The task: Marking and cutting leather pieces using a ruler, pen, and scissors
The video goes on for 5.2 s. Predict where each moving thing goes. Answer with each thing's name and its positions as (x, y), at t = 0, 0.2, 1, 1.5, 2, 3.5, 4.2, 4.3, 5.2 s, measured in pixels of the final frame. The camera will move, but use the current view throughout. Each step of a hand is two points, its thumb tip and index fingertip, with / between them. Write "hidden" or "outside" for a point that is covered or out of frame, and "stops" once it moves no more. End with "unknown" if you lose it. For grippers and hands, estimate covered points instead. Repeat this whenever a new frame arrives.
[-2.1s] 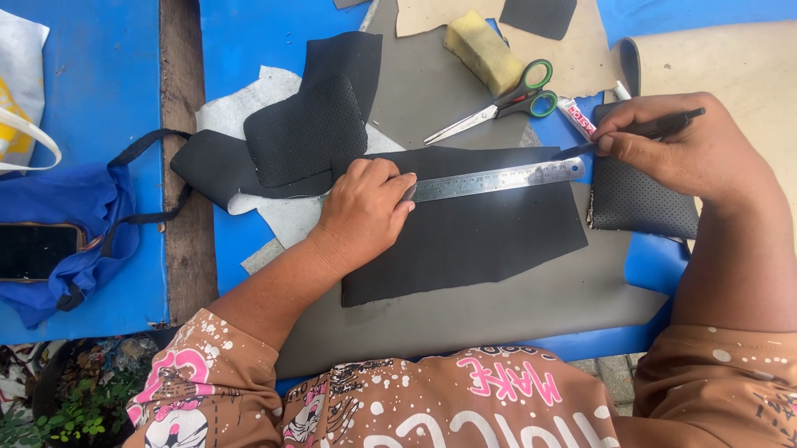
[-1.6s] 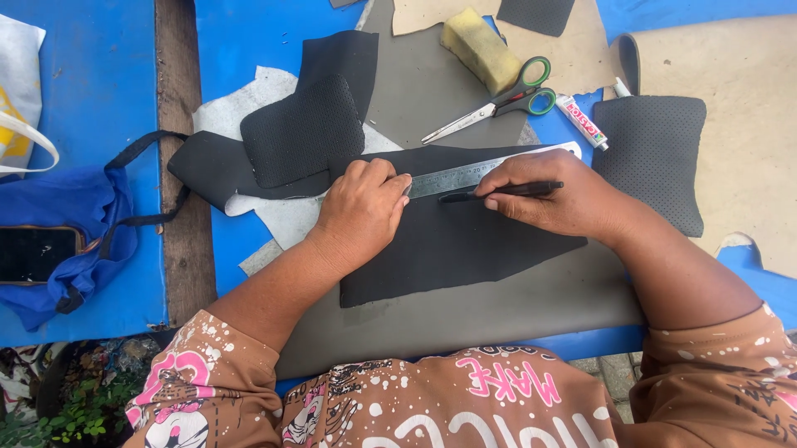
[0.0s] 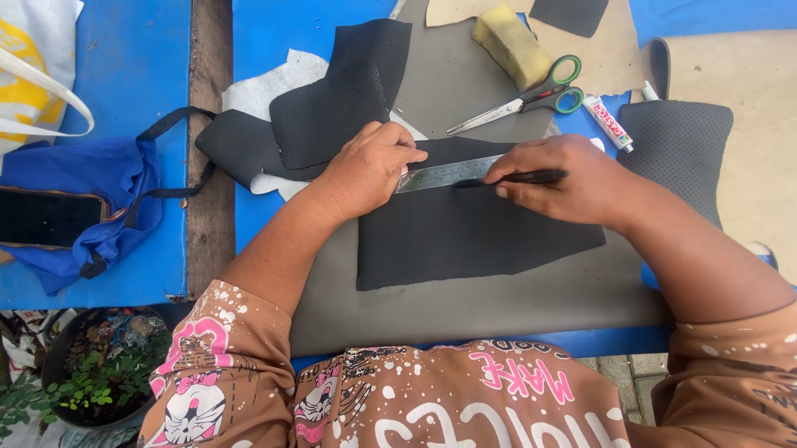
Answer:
black pen: (511, 178) (624, 164) (402, 154) (479, 134) (476, 135) (618, 135) (515, 144) (525, 140) (545, 164)
left hand: (402, 165)/(417, 161) (455, 218)/(459, 178) (454, 276)/(474, 201) (460, 271)/(473, 202) (460, 259)/(472, 199) (415, 169)/(423, 165) (468, 263)/(468, 189) (468, 262)/(468, 188) (456, 239)/(463, 180)
right hand: (500, 188)/(488, 183) (607, 174)/(592, 169) (393, 162)/(382, 153) (459, 146)/(452, 139) (464, 151)/(456, 145) (603, 143)/(589, 139) (500, 154)/(495, 140) (510, 148)/(505, 138) (539, 175)/(526, 170)

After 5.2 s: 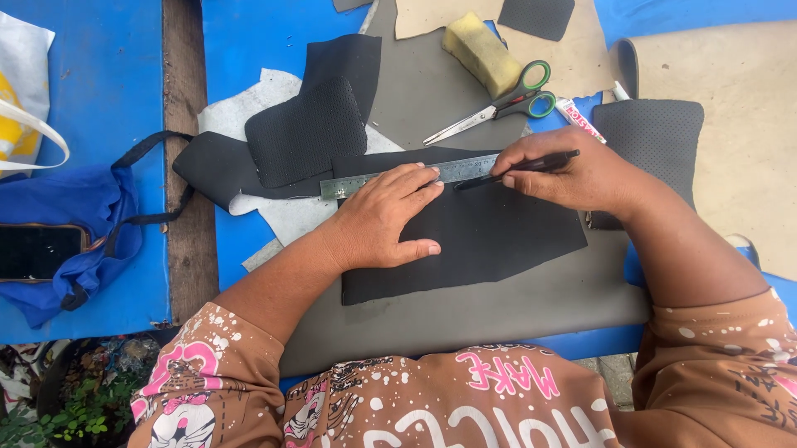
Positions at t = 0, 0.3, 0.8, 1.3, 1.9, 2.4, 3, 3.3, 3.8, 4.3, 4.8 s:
black pen: (517, 169) (602, 137) (495, 175) (402, 197) (605, 141) (593, 119) (585, 134) (546, 136) (373, 174) (586, 133) (571, 154)
left hand: (435, 247)/(439, 188) (434, 248)/(438, 189) (370, 167)/(404, 143) (334, 132)/(390, 128) (349, 146)/(394, 138) (423, 219)/(425, 178) (409, 188)/(420, 178) (417, 211)/(423, 186) (452, 265)/(450, 218) (446, 261)/(449, 219) (419, 214)/(424, 187)
right hand: (512, 180)/(499, 176) (587, 146)/(573, 147) (484, 188)/(475, 179) (394, 209)/(386, 205) (593, 150)/(582, 150) (581, 128)/(572, 123) (571, 142)/(561, 140) (527, 143)/(523, 138) (364, 183)/(358, 177) (571, 142)/(560, 142) (559, 161)/(551, 159)

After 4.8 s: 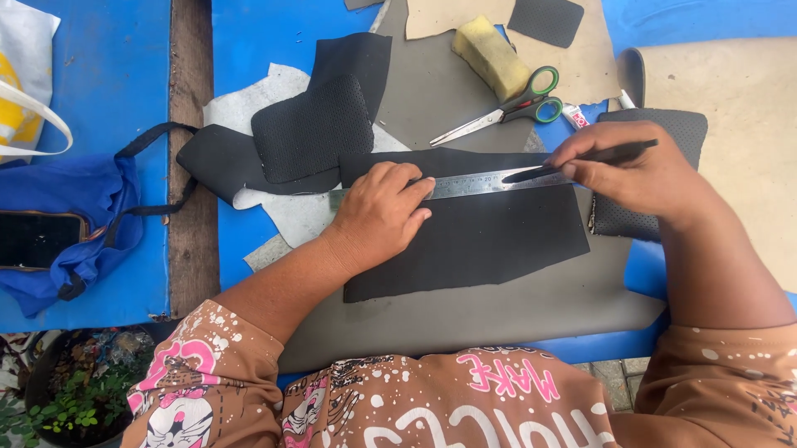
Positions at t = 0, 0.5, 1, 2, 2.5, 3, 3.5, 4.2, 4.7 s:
black pen: (580, 161) (615, 162) (520, 186) (622, 158) (636, 145) (633, 139) (565, 160) (571, 154) (498, 170)
left hand: (425, 215)/(432, 188) (416, 190)/(424, 187) (383, 185)/(396, 171) (382, 185)/(391, 173) (411, 201)/(401, 198) (405, 192)/(408, 189) (410, 200)/(417, 192) (404, 198)/(419, 190) (438, 225)/(442, 204)
right hand: (568, 167)/(560, 164) (601, 172)/(587, 170) (510, 197)/(500, 190) (607, 169)/(595, 169) (616, 153)/(608, 148) (613, 143)/(606, 138) (551, 168)/(544, 163) (558, 160)/(552, 156) (488, 179)/(485, 166)

